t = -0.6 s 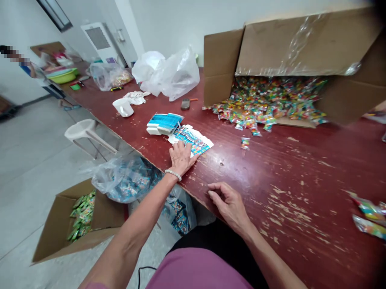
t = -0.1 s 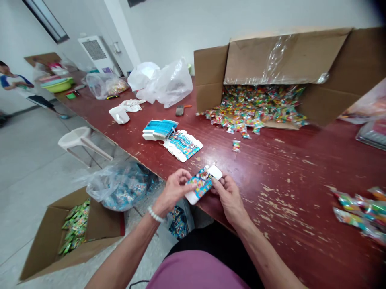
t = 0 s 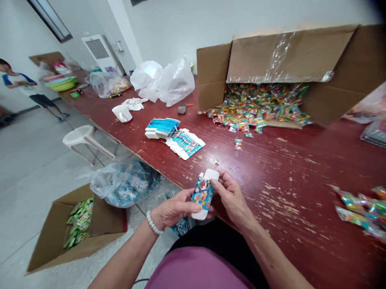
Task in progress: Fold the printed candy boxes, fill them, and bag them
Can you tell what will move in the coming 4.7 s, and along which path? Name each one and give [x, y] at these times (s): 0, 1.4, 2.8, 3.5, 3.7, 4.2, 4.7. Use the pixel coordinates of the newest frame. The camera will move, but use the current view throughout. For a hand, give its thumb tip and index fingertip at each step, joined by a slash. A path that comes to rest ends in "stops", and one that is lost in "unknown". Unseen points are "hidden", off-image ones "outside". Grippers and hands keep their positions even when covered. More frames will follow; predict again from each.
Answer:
blue printed candy box: [203, 194] [194, 210] [203, 191] [199, 184] [202, 188] [204, 192] [206, 194]
small colorful candy packet: [238, 144] [238, 144] [238, 144] [226, 160] [218, 163] [214, 175] [210, 188]
left hand: [205, 207]/[209, 198] [195, 196]/[196, 191] [207, 175]/[209, 171] [202, 187]/[196, 182] [207, 194]/[202, 184] [211, 203]/[211, 184] [209, 207]/[212, 187]
right hand: [210, 178]/[209, 174] [200, 189]/[202, 190] [214, 168]/[208, 169] [226, 154]/[228, 156] [220, 161]/[221, 160] [213, 180]/[212, 183] [223, 181]/[220, 187]

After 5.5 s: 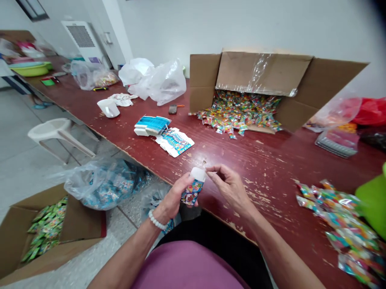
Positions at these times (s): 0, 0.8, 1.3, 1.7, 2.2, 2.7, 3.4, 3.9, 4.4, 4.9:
blue printed candy box: [193, 189] [189, 197] [182, 196] [158, 207] hidden hidden hidden hidden hidden hidden
blue printed candy box: hidden hidden hidden hidden hidden [178, 146] [188, 157] [197, 180] [195, 185] [195, 189]
flat blue printed candy box: hidden hidden hidden hidden hidden hidden [182, 149] [188, 160] stops
left hand: [196, 179]/[201, 181] [191, 174]/[202, 178] [186, 178]/[196, 178] [158, 193]/[164, 190] [160, 172]/[161, 166] [183, 153]/[175, 145] [187, 165]/[178, 156] [196, 189]/[193, 185] [209, 204]/[206, 201] [200, 192]/[191, 177]
right hand: [206, 175]/[204, 173] [194, 184]/[193, 183] [188, 190]/[186, 189] [186, 195]/[186, 183] [195, 189]/[195, 186] [196, 187]/[194, 186] [200, 174]/[204, 167] [205, 171]/[204, 171] [194, 187]/[192, 178] [199, 180]/[196, 168]

